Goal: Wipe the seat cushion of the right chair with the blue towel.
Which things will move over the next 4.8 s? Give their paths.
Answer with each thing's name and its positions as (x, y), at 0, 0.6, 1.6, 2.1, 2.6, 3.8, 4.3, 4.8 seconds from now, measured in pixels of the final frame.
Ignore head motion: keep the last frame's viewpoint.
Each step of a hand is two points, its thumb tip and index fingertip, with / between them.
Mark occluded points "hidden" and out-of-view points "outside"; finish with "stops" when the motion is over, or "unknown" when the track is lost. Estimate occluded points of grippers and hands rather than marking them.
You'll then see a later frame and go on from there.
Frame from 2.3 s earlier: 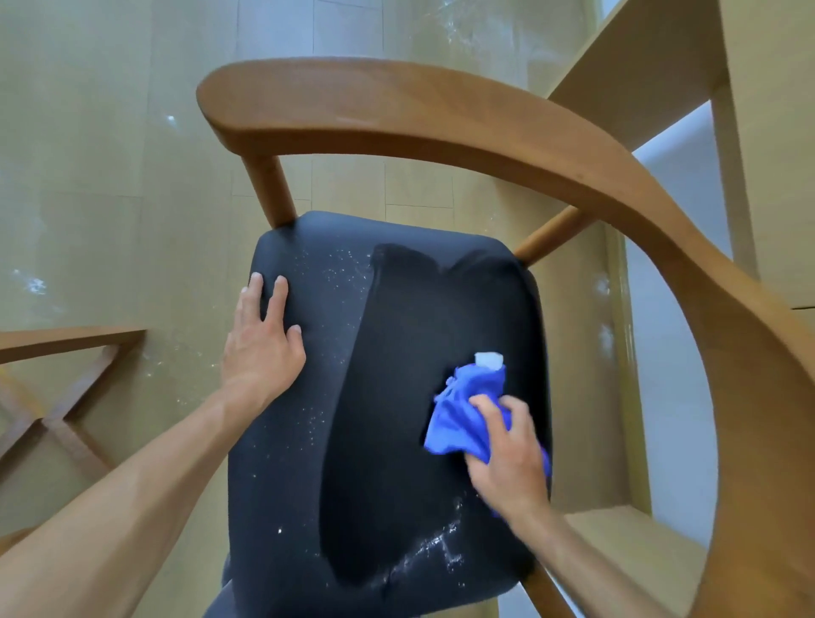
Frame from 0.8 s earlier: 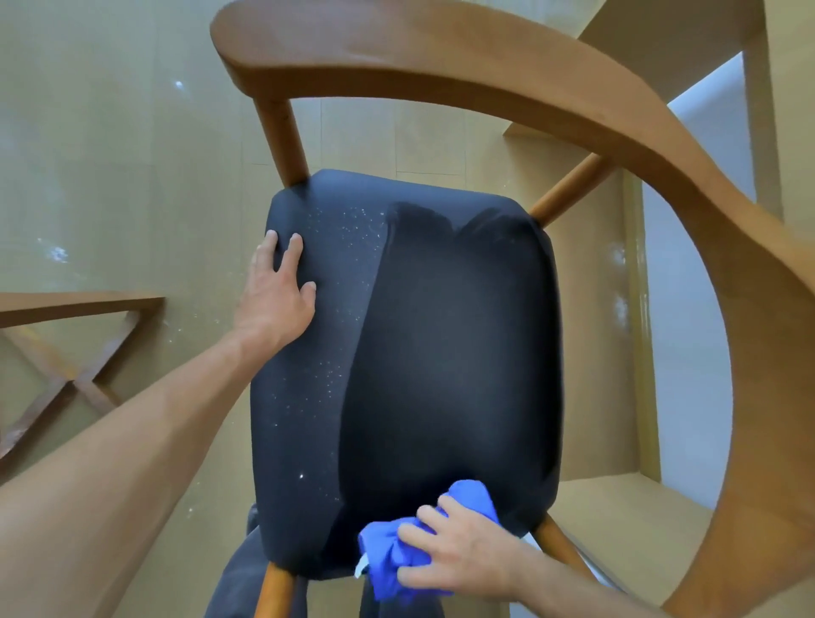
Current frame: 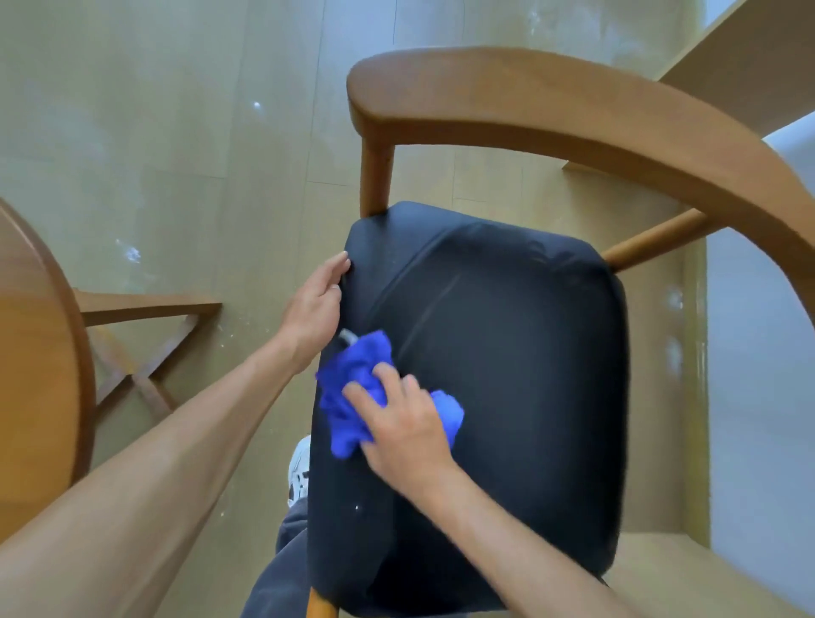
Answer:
blue towel: (372, 395) (452, 244) (406, 455) (439, 335) (429, 527) (443, 310) (446, 299) (499, 265)
left hand: (330, 290)/(345, 255) (329, 292)/(347, 256) (330, 300)/(347, 260) (329, 310)/(347, 264) (331, 306)/(348, 261) (362, 276)/(345, 245) (484, 316)/(450, 268) (515, 293)/(515, 249)
right hand: (381, 436)/(359, 401) (463, 250)/(448, 209) (435, 453)/(403, 450) (445, 358)/(438, 315) (464, 541)/(456, 541) (455, 324)/(472, 263) (539, 370)/(552, 333) (541, 368)/(552, 332)

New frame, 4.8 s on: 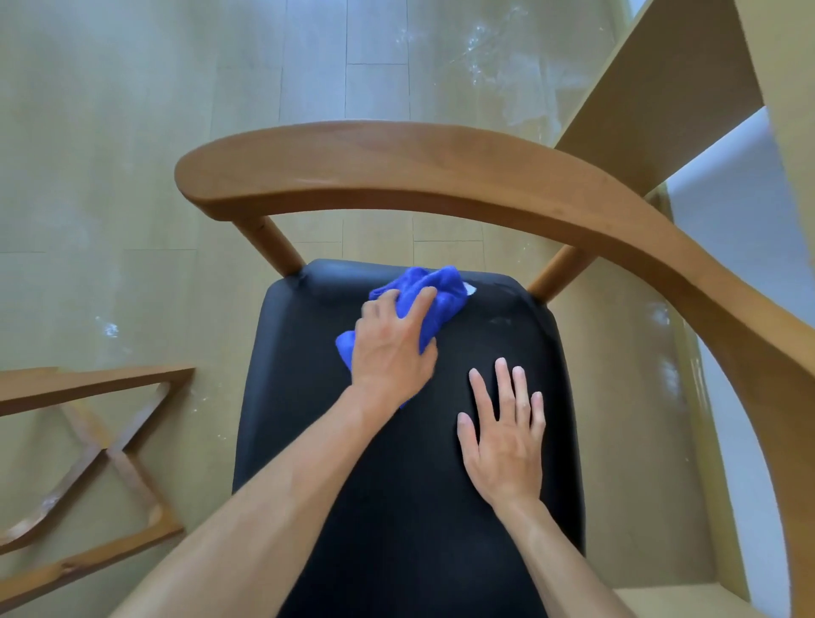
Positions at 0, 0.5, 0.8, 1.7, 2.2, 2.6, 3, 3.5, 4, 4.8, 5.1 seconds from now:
blue towel: (407, 312) (334, 304) (248, 360) (280, 314) outside (294, 501) (366, 340) outside (406, 378) (401, 349) (410, 545)
left hand: (427, 339)/(423, 294) (327, 313)/(323, 263) (249, 356)/(228, 321) (273, 328)/(278, 282) outside (295, 522)/(305, 478) (380, 361)/(385, 321) outside (411, 408)/(420, 368) (409, 366)/(415, 326) (402, 598)/(425, 547)

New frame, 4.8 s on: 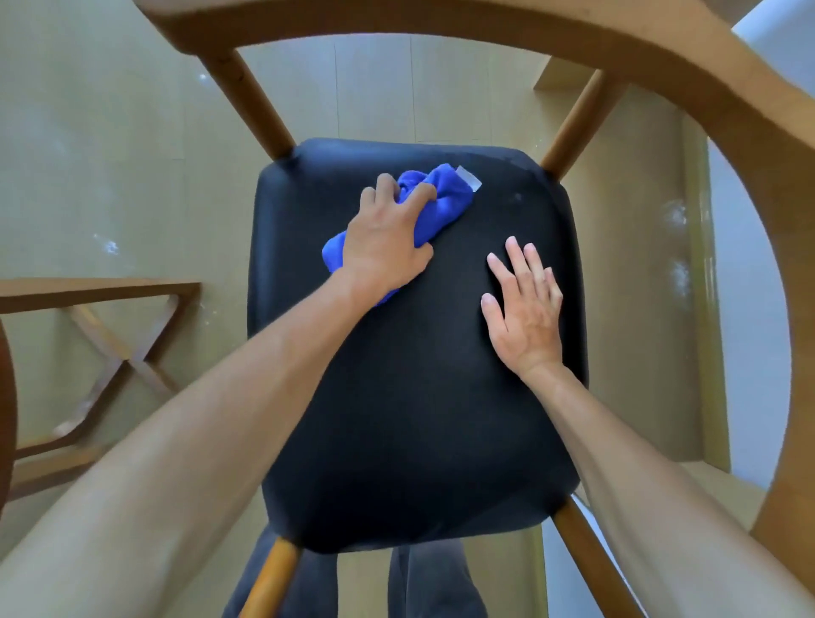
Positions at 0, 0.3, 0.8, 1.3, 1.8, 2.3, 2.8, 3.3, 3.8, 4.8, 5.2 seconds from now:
blue towel: (407, 223) (422, 405) (393, 193) (427, 523) (494, 436) (373, 430) (378, 379) (419, 337) (435, 323) (543, 214) (344, 183)
left hand: (416, 240)/(421, 199) (416, 447)/(436, 407) (396, 206)/(391, 164) (410, 588)/(445, 564) (522, 482)/(551, 461) (361, 464)/(392, 415) (390, 407)/(354, 335) (388, 335)/(377, 295) (312, 302)/(307, 271) (337, 314)/(319, 262) (339, 304)/(320, 267)
right hand: (491, 296)/(494, 256) (493, 295)/(494, 255) (491, 294)/(495, 254) (493, 295)/(494, 255) (492, 296)/(494, 254) (491, 296)/(493, 253) (424, 408)/(383, 346) (460, 341)/(452, 305) (411, 377)/(396, 314) (539, 209)/(579, 180) (337, 200)/(336, 151)

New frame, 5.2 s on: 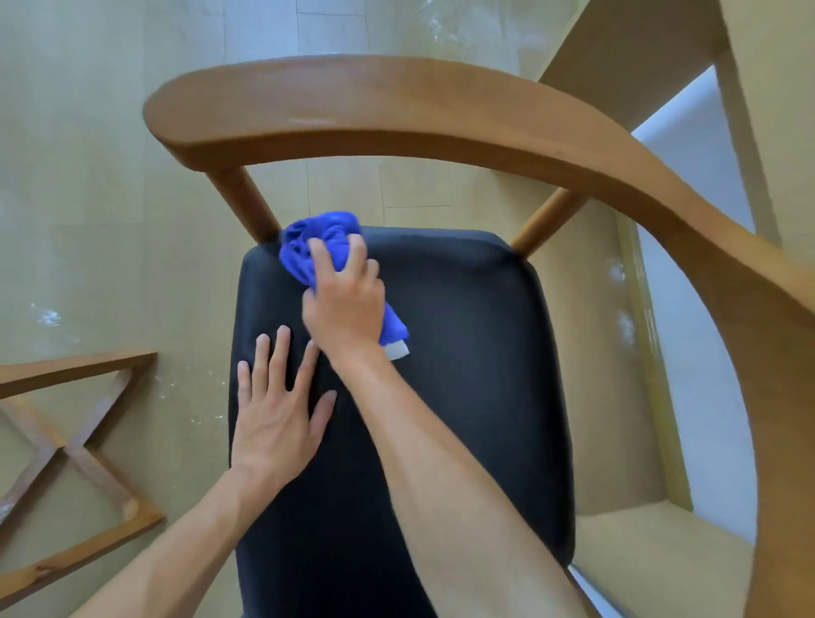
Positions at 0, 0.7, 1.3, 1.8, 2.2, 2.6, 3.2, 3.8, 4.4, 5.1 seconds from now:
blue towel: (334, 270) (530, 384) (441, 429) (408, 478) outside (579, 391) outside (584, 551) (355, 523) (375, 465)
left hand: (331, 391)/(308, 350) (321, 387)/(308, 341) (275, 371)/(300, 338) (260, 383)/(296, 345) (263, 385)/(297, 346) (267, 389)/(295, 348) (270, 391)/(295, 350) (264, 392)/(293, 349) (250, 392)/(294, 347) (245, 396)/(292, 348)
right hand: (328, 286)/(326, 241) (509, 399)/(534, 363) (455, 450)/(433, 419) (383, 504)/(405, 452) outside (574, 398)/(584, 367) outside (594, 545)/(570, 563) (350, 558)/(344, 526) (395, 477)/(372, 462)

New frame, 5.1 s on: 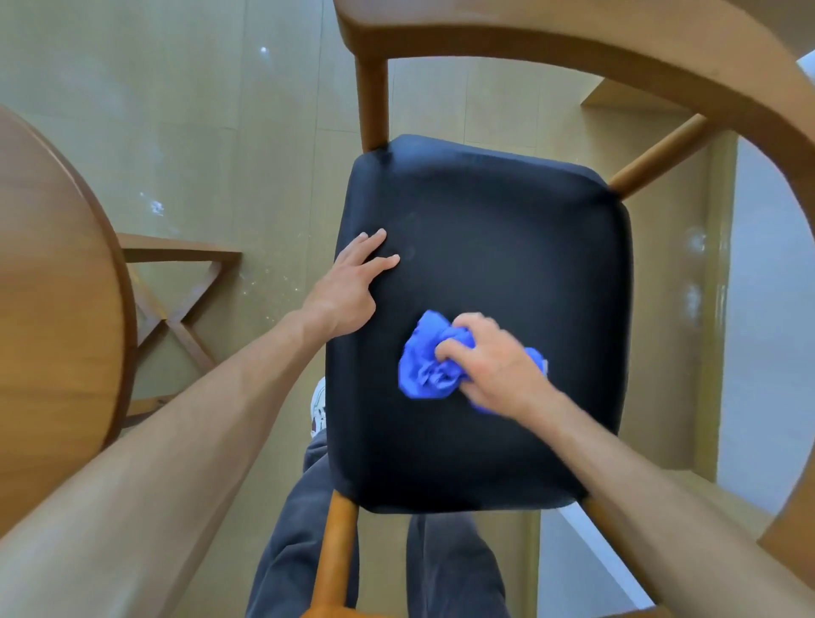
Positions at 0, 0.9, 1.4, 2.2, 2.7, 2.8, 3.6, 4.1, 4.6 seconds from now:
blue towel: (452, 361) (377, 335) (663, 363) hidden hidden hidden hidden hidden hidden
left hand: (350, 284)/(392, 250) (302, 373)/(326, 362) (638, 278)/(617, 278) unknown
right hand: (468, 373)/(450, 357) (386, 340)/(370, 318) (615, 370)/(670, 318) unknown

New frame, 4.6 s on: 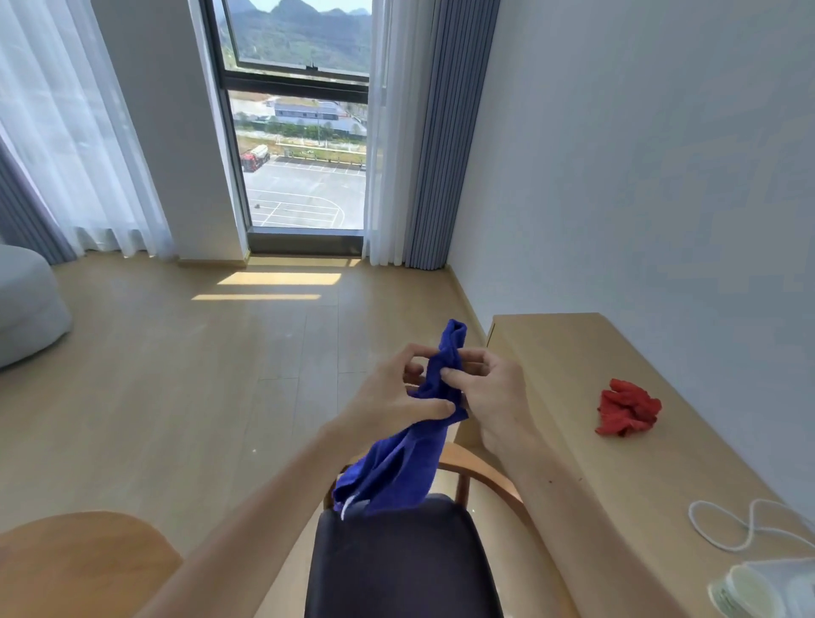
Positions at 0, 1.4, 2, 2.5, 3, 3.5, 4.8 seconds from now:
blue towel: (410, 440) (419, 412) (417, 393) (414, 414) (410, 398) (413, 430) (440, 387)
left hand: (447, 404)/(444, 358) (308, 317)/(320, 322) (307, 310)/(306, 324) (300, 314)/(308, 327) (298, 303)/(307, 311) (295, 339)/(306, 350) (366, 456)/(375, 450)
right hand: (441, 370)/(446, 352) (543, 343)/(530, 345) (550, 344)/(537, 350) (547, 352)/(529, 354) (543, 351)/(538, 357) (551, 378)/(539, 382) (469, 273)/(460, 277)

